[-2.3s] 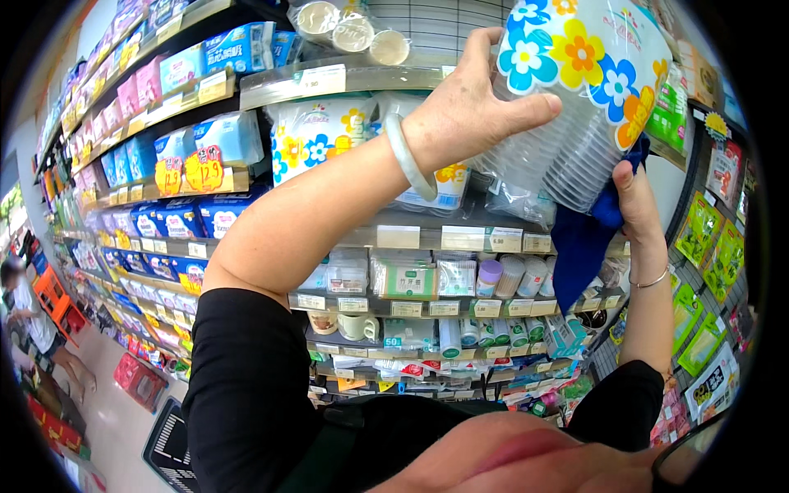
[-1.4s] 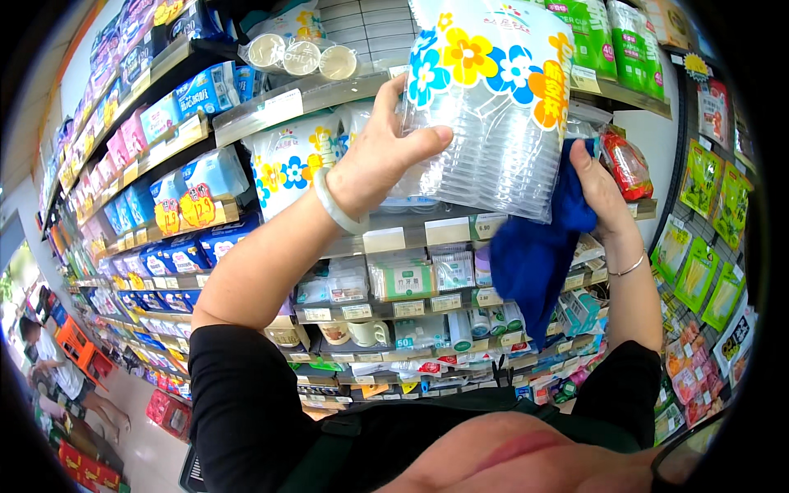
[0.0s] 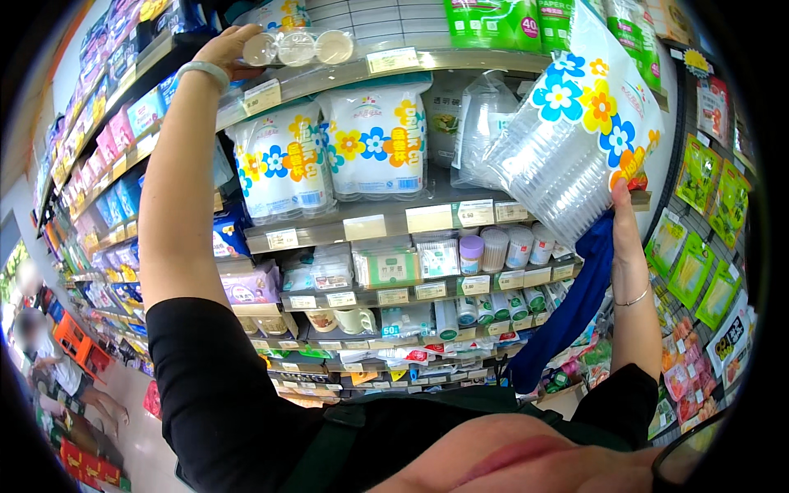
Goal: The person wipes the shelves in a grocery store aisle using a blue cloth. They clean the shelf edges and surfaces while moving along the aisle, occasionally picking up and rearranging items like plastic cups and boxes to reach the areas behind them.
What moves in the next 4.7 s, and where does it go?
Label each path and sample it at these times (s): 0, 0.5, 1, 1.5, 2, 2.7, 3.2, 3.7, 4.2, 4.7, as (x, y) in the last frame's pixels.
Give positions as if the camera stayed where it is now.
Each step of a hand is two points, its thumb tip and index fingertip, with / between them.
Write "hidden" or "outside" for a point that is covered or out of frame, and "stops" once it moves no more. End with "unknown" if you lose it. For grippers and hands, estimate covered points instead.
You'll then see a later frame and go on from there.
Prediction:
blue cloth: (579, 296) (562, 244) (494, 165) (467, 156) (474, 161) (470, 166) (467, 173) (472, 171) (469, 168) (468, 177)
flower-print pack of clear plastic cups: (577, 136) (515, 51) (387, 19) (376, 19) (375, 16) outside outside stops
pack of white paper cups with teal logo: (297, 46) (305, 17) (282, 35) (270, 45) (270, 36) (268, 31) stops
left hand: (261, 23)/(255, 28) (261, 42)/(248, 27) (251, 18)/(240, 8) (236, 44)/(236, 44) (238, 44)/(231, 49) (244, 46)/(211, 39) (246, 50)/(211, 38) (241, 55)/(208, 44) (244, 53)/(217, 42) (248, 50)/(209, 37)
right hand: (624, 178)/(589, 159) (570, 81)/(540, 72) outside outside outside outside outside outside outside outside

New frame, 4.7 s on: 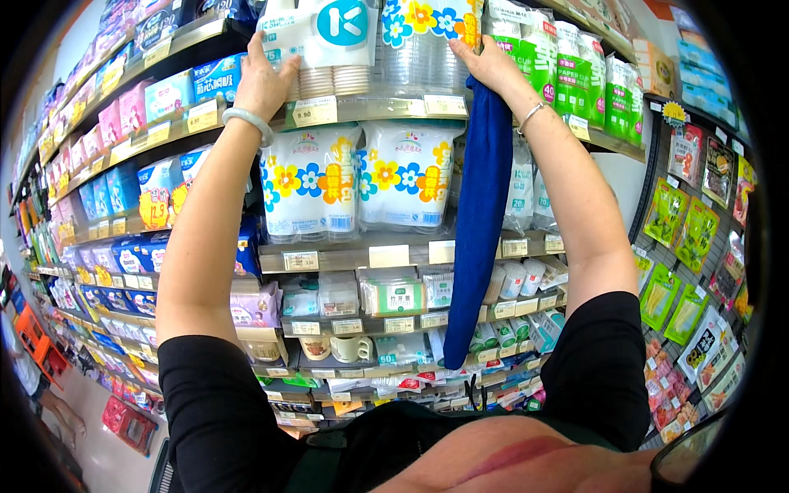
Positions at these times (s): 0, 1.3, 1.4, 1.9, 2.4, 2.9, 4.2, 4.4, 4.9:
blue cloth: (480, 216) (489, 210) (497, 209) (420, 354) (365, 325) (396, 262) (295, 327) (294, 328) (344, 336)
flower-print pack of clear plastic cups: (428, 35) (426, 42) (428, 63) stops
pack of white paper cups with teal logo: (320, 41) (318, 46) (318, 63) stops
white flower-print pack of plastic cups: (406, 175) (406, 175) (406, 175) (406, 175) (406, 188) (433, 184) (405, 193) (408, 198) (418, 180)
left hand: (298, 57)/(259, 32) (285, 61)/(253, 34) (288, 74)/(253, 42) (403, 319)/(421, 314) (348, 301)/(366, 299) (429, 235)/(418, 226) (294, 297)/(287, 274) (298, 299)/(293, 280) (329, 312)/(328, 308)
right hand: (449, 43)/(483, 39) (465, 42)/(495, 29) (490, 37)/(506, 29) (399, 297)/(394, 277) (427, 157)/(436, 146) (461, 124)/(452, 132) (429, 168)/(424, 153) (428, 168)/(423, 153) (417, 237)/(430, 199)

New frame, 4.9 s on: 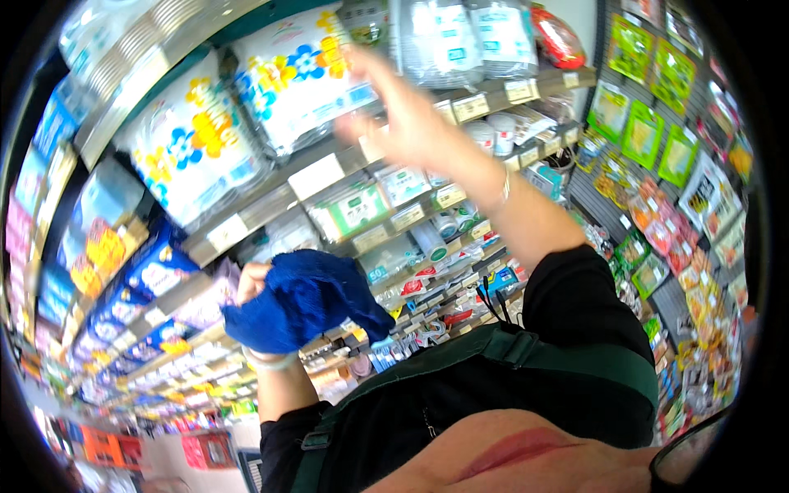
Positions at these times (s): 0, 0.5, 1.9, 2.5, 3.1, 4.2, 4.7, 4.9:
blue cloth: (308, 299) (512, 211) (600, 101) (529, 60) (570, 84) (555, 110) (552, 124) (529, 124)
red plastic package: (557, 39) (557, 39) (568, 50) (558, 36) (518, 53) hidden hidden (495, 71)
clear mug with pinkish lid: hidden (559, 107) (559, 107) (559, 107) (559, 107) hidden (539, 102) (535, 103)
left hand: (278, 282)/(276, 277) (463, 220)/(442, 167) (553, 34)/(547, 38) outside/(553, 2) (527, 20)/(520, 19) (540, 116)/(528, 98) (516, 79)/(507, 76) (507, 80)/(501, 78)
right hand: (342, 140)/(340, 86) (526, 198)/(511, 173) (611, 82)/(605, 77) (526, 52)/(506, 34) (571, 64)/(561, 65) (563, 121)/(555, 107) (560, 135)/(546, 131) (537, 128)/(523, 124)

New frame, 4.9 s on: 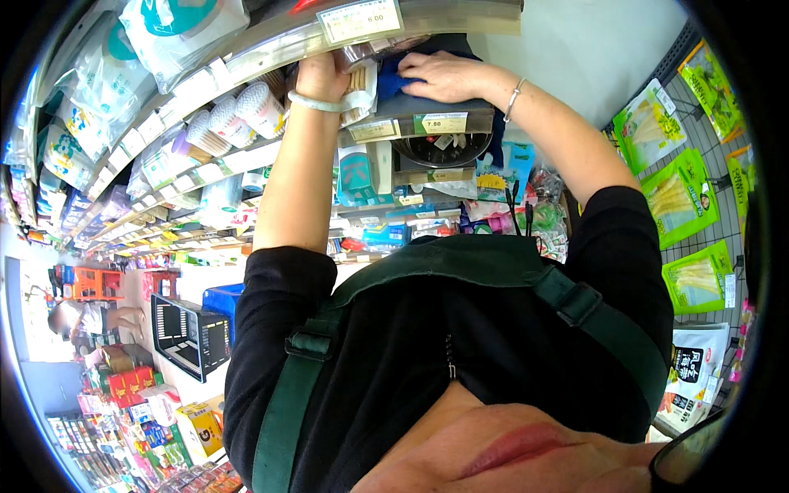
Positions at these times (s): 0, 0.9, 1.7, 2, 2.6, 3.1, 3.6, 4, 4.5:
blue cloth: (404, 76) hidden (442, 94) (492, 112) (524, 135) (491, 164) (394, 198) (307, 235) (330, 223)
clear mug with pinkish lid: (374, 51) (378, 54) (382, 49) (387, 48) (417, 57) (436, 73) (415, 73) stops
left hand: (319, 16)/(339, 7) (325, 15)/(342, 9) (323, 15)/(341, 8) (329, 11)/(347, 5) (392, 34)/(385, 20) (422, 72)/(415, 23) (388, 214)/(410, 181) (296, 235)/(307, 193) (317, 229)/(316, 183)
right hand: (409, 86)/(405, 72) (450, 30)/(450, 21) (447, 87)/(425, 79) (471, 34)/(467, 25) (541, 104)/(521, 96) (495, 127)/(489, 102) (422, 233)/(399, 181) (332, 112)/(325, 88) (336, 185)/(315, 166)

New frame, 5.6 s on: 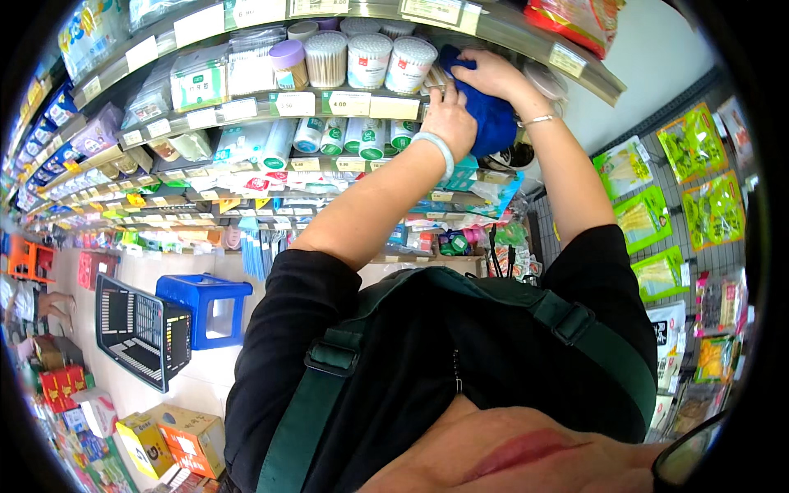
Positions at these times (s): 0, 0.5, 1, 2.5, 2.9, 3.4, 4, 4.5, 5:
blue cloth: (483, 108) (556, 194) (531, 194) (481, 130) (527, 184) (557, 232) (440, 249) (297, 237) (232, 221)
stainless steel bowl: (515, 154) (515, 154) (506, 150) (469, 250) (522, 230) (519, 149) (506, 151) stops
left hand: (466, 124)/(459, 111) (471, 132)/(487, 105) (485, 167)/(494, 154) (455, 294)/(456, 288) (492, 265)/(499, 261) (500, 164)/(503, 158) (442, 235)/(444, 209) (271, 241)/(280, 230) (212, 212)/(232, 201)
right hand: (454, 70)/(461, 55) (568, 174)/(556, 161) (559, 175)/(548, 170) (452, 113)/(449, 110) (534, 163)/(521, 162) (571, 209)/(556, 207) (472, 250)/(455, 230) (297, 226)/(288, 205) (223, 178)/(226, 164)

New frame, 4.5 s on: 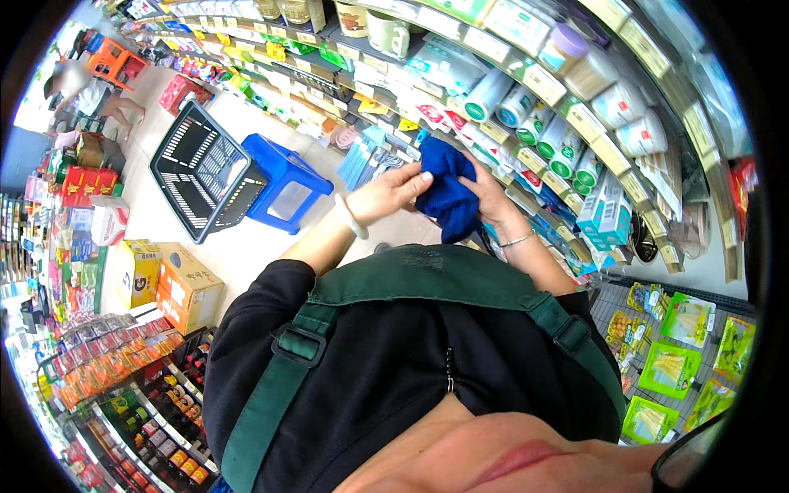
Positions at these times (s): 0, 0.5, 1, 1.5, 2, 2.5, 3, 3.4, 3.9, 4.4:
blue cloth: (448, 187) (391, 131) (339, 88) (351, 109) (336, 127) (299, 182) (259, 187) (269, 182) (278, 186) (278, 188)
pale green ceramic mug: (388, 35) (388, 35) (412, 40) (413, 56) (444, 58) (223, 141) (211, 159) stops
cream mug with bear picture: (353, 18) (353, 18) (353, 18) (353, 18) (353, 18) (353, 18) (353, 18) (370, 21) (230, 120) (190, 168)
left hand: (430, 177)/(436, 170) (376, 109)/(399, 111) (322, 69)/(350, 72) (343, 95)/(364, 104) (334, 124)/(341, 121) (298, 173)/(289, 160) (258, 188)/(238, 175) (265, 182)/(261, 175) (276, 196)/(265, 179) (277, 198)/(266, 181)
right hand: (454, 177)/(451, 151) (411, 86)/(416, 74) (430, 48)/(441, 51) (437, 80)/(456, 64) (473, 68)/(480, 74) (240, 149)/(240, 128) (260, 128)/(255, 113) (387, 34)/(400, 25) (250, 134)/(247, 123) (358, 16)/(374, 2)

